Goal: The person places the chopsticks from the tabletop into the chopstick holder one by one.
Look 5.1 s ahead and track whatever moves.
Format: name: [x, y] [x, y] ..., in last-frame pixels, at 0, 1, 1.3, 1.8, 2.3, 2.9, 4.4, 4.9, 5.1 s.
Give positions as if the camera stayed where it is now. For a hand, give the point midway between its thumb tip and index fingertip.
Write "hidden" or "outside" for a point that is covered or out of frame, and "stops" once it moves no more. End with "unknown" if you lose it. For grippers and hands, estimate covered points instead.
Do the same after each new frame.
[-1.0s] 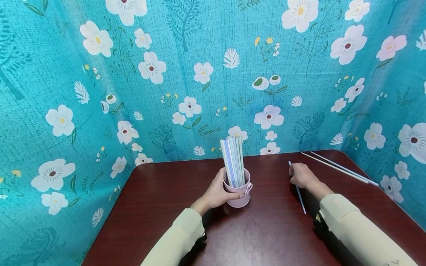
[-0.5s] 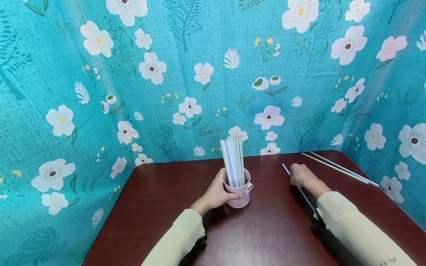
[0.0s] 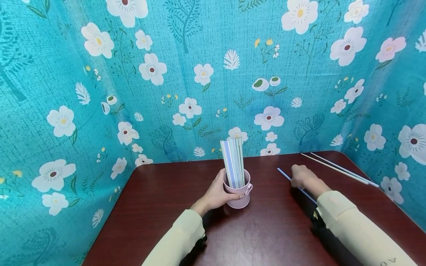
periwinkle blue chopstick: [298, 187] [298, 189] [296, 187] [285, 173] [277, 163] [271, 142] [248, 160] [246, 162] [245, 162]
right hand: [299, 182] [299, 184] [297, 181] [285, 165] [281, 156] [276, 137] [251, 161] [249, 165] [248, 165]

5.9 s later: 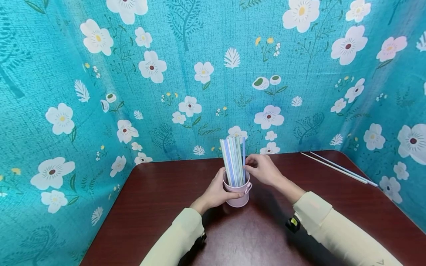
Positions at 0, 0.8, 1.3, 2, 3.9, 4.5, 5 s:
pale green chopstick: [334, 168] [334, 168] [334, 168] [334, 168] [331, 173] [320, 176] [313, 178]
right hand: [248, 165] [270, 161] [293, 160] [329, 165] [340, 177] [330, 177] [323, 177]

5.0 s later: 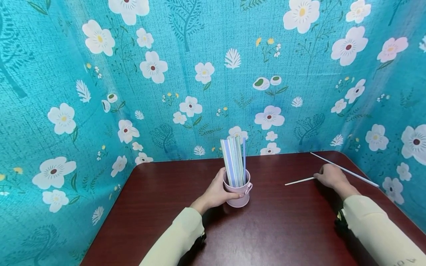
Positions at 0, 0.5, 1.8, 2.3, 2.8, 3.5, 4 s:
pale green chopstick: [313, 178] [307, 180] [301, 183] [297, 186] [295, 187] [299, 192] [300, 193]
right hand: [323, 178] [316, 177] [307, 177] [303, 180] [301, 182] [302, 186] [302, 187]

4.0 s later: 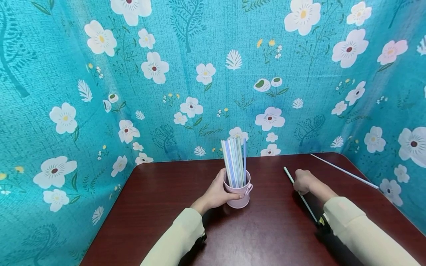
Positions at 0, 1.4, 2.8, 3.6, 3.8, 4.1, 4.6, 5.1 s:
pale green chopstick: [300, 194] [276, 169] [256, 152] [248, 160] stops
right hand: [302, 188] [279, 162] [259, 151] [251, 164] [250, 165] [251, 165] [250, 166] [264, 164]

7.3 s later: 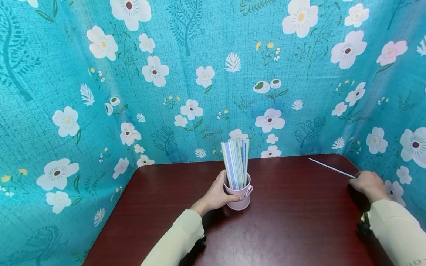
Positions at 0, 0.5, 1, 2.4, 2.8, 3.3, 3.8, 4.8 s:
light blue chopstick: hidden hidden [331, 179] [300, 188] [298, 191] [300, 196] [301, 198] [294, 188]

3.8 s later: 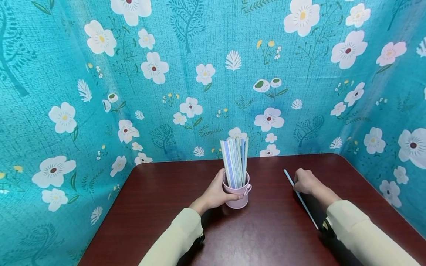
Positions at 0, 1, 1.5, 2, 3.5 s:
light blue chopstick: [300, 197] [293, 187] [283, 170] [268, 147] [249, 162]
right hand: [300, 187] [293, 176] [285, 157] [273, 138] [252, 164]

